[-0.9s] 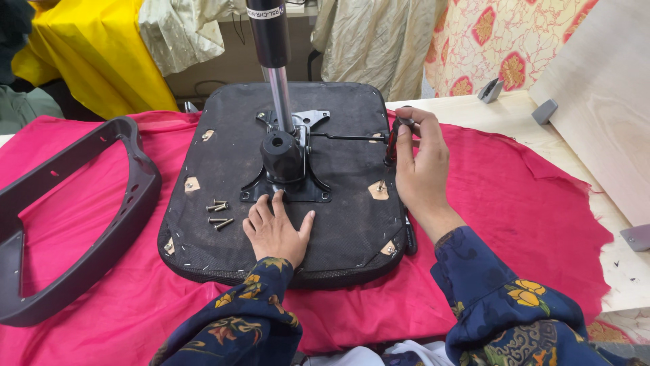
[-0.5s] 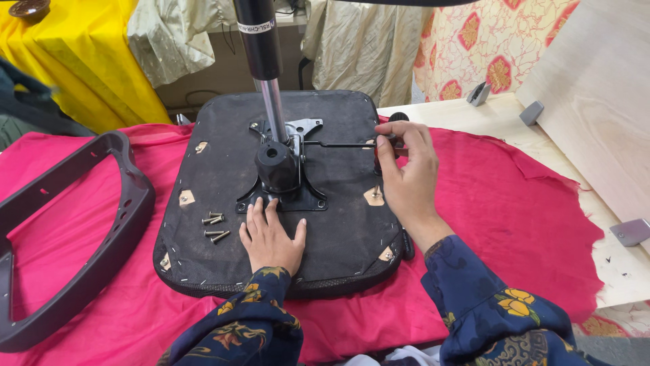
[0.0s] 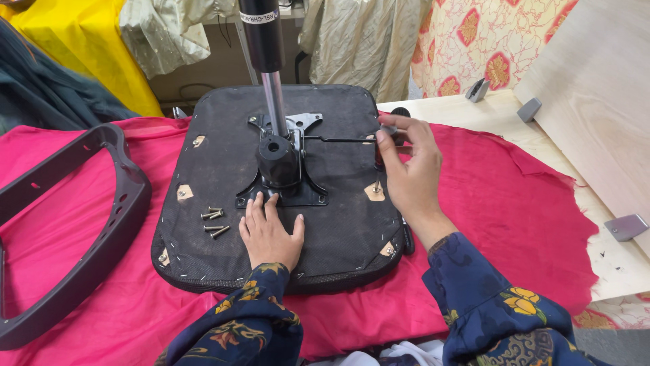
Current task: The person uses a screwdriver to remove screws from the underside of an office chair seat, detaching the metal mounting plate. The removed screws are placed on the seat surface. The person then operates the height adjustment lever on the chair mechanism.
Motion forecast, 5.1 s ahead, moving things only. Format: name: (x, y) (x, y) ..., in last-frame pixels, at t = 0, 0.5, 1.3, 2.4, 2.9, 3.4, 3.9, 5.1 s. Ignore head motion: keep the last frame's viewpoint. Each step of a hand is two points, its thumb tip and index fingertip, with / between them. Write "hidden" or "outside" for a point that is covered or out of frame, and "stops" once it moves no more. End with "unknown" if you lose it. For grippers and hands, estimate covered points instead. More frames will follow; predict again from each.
right hand: (381, 134)/(383, 123) (398, 133)/(401, 120) (388, 137)/(390, 124) (390, 141)/(394, 130) (396, 143)/(396, 132) (392, 138)/(393, 122) (391, 136)/(389, 126) (399, 137)/(394, 122)

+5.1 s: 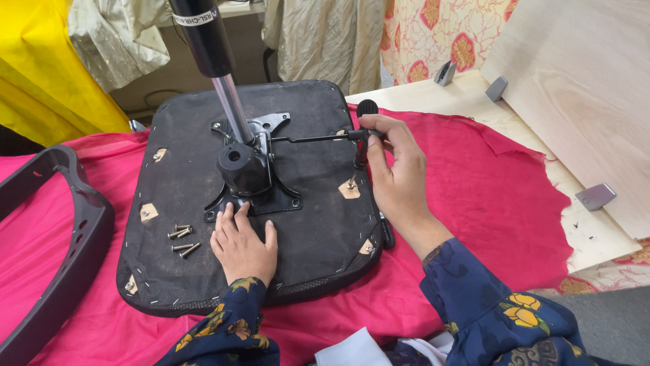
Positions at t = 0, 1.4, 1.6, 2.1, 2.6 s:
right hand: (371, 136)/(365, 120) (358, 146)/(359, 130) (364, 145)/(362, 125) (359, 146)/(358, 136) (355, 143)/(355, 129)

